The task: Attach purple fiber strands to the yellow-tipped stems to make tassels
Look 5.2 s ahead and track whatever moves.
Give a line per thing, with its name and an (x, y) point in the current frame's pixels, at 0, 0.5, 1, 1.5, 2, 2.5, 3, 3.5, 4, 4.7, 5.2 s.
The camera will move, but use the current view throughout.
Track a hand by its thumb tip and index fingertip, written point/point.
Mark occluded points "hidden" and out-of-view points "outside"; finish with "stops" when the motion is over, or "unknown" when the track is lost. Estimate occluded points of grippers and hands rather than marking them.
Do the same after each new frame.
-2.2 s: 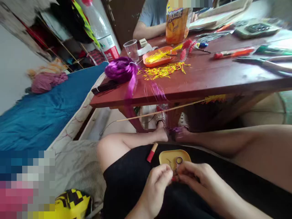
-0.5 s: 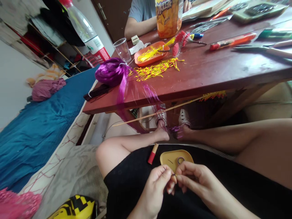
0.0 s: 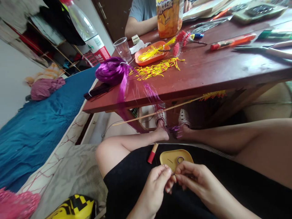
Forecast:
yellow-tipped wire stem: (173, 173) (171, 174) (172, 174) hidden hidden hidden hidden (173, 162) (172, 163) (171, 164) (168, 165)
left hand: (173, 167)/(173, 180) (172, 166)/(168, 180) (174, 169)/(168, 178) (173, 168)/(169, 182) (172, 176)/(173, 187) (172, 170)/(172, 183) (172, 164)/(170, 175) (172, 160)/(170, 173) (173, 164)/(172, 176) (169, 165)/(168, 171) (166, 164)/(166, 171)
right hand: (173, 175)/(177, 181) (178, 175)/(174, 180) (182, 177)/(169, 178) (177, 171)/(176, 180) (176, 182)/(179, 180) (176, 176)/(180, 175) (171, 169)/(178, 172) (172, 166)/(178, 171) (174, 170)/(178, 176) (181, 159)/(176, 157) (181, 177)/(179, 174)

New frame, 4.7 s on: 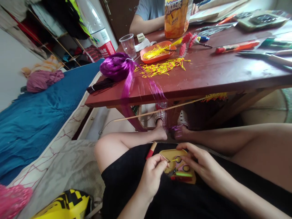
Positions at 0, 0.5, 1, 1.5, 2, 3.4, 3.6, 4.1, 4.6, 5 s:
yellow-tipped wire stem: (171, 161) (168, 162) (170, 164) (173, 168) (173, 173) (174, 170) (173, 174) (174, 177) hidden hidden
green-handled needle tool: (182, 175) (188, 173) (195, 171) (202, 169) (195, 179) (197, 172) (194, 176) (188, 180) (186, 195) (189, 176)
left hand: (169, 162)/(168, 167) (166, 161)/(165, 168) (168, 165)/(167, 173) (169, 167)/(169, 174) (172, 169)/(173, 180) (173, 165)/(176, 176) (175, 164)/(173, 178) (174, 165)/(170, 179) (176, 169)/(171, 178) (172, 166)/(175, 180)
right hand: (181, 157)/(175, 155) (178, 175)/(176, 173) (181, 175)/(176, 175) (184, 170)/(182, 165) (178, 174)/(174, 177) (179, 169)/(177, 176) (176, 175)/(175, 176) (177, 174)/(173, 177) (183, 177)/(171, 175) (177, 172)/(180, 181)

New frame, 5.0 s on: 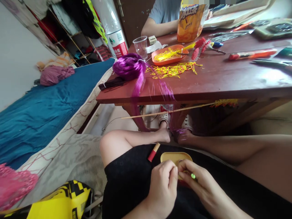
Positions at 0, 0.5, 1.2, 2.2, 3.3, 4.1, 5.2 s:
yellow-tipped wire stem: hidden hidden hidden hidden (178, 174) hidden (176, 168)
green-handled needle tool: (193, 176) (190, 169) (190, 171) (191, 168) (194, 183) (197, 182) (198, 167)
left hand: (176, 166)/(179, 180) (177, 175)/(178, 188) (178, 169)/(174, 176) (176, 175)/(179, 186) (179, 166)/(179, 173) (187, 169)/(184, 176) (174, 168)/(175, 172)
right hand: (181, 172)/(183, 181) (180, 181)/(184, 183) (178, 172)/(182, 178) (180, 177)/(183, 181) (179, 174)/(183, 184) (187, 171)/(181, 172) (193, 169)/(186, 164)

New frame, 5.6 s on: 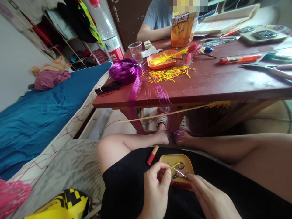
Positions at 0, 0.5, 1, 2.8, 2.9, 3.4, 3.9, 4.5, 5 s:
yellow-tipped wire stem: (173, 166) (176, 169) (182, 179) hidden hidden outside outside (243, 179) (259, 171)
green-handled needle tool: (185, 176) (183, 173) (200, 191) outside outside outside outside (257, 181) (275, 173)
red thread spool: (152, 155) (152, 155) (152, 155) hidden hidden outside outside (167, 197) (149, 153)
left hand: (169, 168)/(172, 172) (172, 172)/(177, 176) (178, 179)/(182, 179) outside outside outside outside (168, 181)/(175, 179) (152, 151)/(151, 150)
right hand: (195, 184)/(182, 175) (193, 183)/(182, 178) (189, 168)/(187, 178) outside outside (188, 208)/outside (187, 197)/(196, 213) (249, 163)/(254, 184) (268, 154)/(274, 176)

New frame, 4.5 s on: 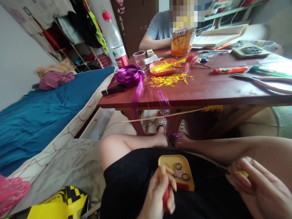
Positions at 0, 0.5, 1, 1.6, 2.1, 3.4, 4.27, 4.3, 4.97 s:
yellow-tipped wire stem: (232, 173) (246, 167) (206, 166) (157, 152) (157, 159) (166, 175) stops
green-handled needle tool: (243, 174) (259, 168) (214, 150) (190, 172) (176, 185) stops
red thread spool: (165, 192) (149, 153) (153, 157) stops
small pink scissors: (178, 173) (178, 173) (178, 173) (178, 173) (178, 173) (173, 173) (172, 170) (172, 170) (172, 168)
left hand: (166, 175)/(172, 175) (152, 151)/(151, 150) (156, 153)/(153, 147) (153, 150)/(152, 157) (156, 153)/(154, 159) (164, 166)/(166, 170) (164, 168)/(165, 169) stops
right hand: (237, 159)/(242, 178) (253, 152)/(258, 171) (206, 150)/(210, 164) (180, 172)/(175, 175) (187, 174)/(179, 170) (177, 185)/(171, 183) (174, 180)/(173, 192) (174, 180)/(174, 192) (173, 178)/(179, 192)

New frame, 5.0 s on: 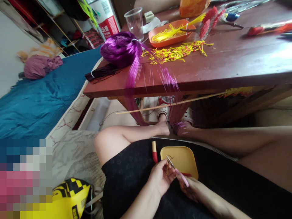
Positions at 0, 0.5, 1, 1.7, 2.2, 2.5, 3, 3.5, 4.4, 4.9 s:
yellow-tipped wire stem: (167, 169) (168, 166) (157, 162) (157, 165) (157, 167) (158, 166) (165, 168) (171, 175) stops
small pink scissors: (179, 173) (179, 174) (199, 174) (183, 184) stops
red lighter: (187, 175) (187, 175) (187, 175) hidden hidden hidden (200, 162) (179, 169) stops
left hand: (166, 160)/(167, 163) (165, 156)/(168, 156) (157, 155)/(156, 160) (156, 159)/(155, 165) (158, 161)/(156, 166) (158, 162)/(157, 167) (165, 163)/(164, 169) (172, 169)/(168, 175) (173, 169)/(170, 176) (173, 169)/(171, 175)
right hand: (176, 173)/(183, 187) (176, 175)/(184, 189) (207, 169)/(207, 164) (175, 176)/(175, 171) (175, 178)/(174, 172) (173, 176)/(173, 170) (199, 167)/(194, 168) (178, 160)/(180, 177) stops

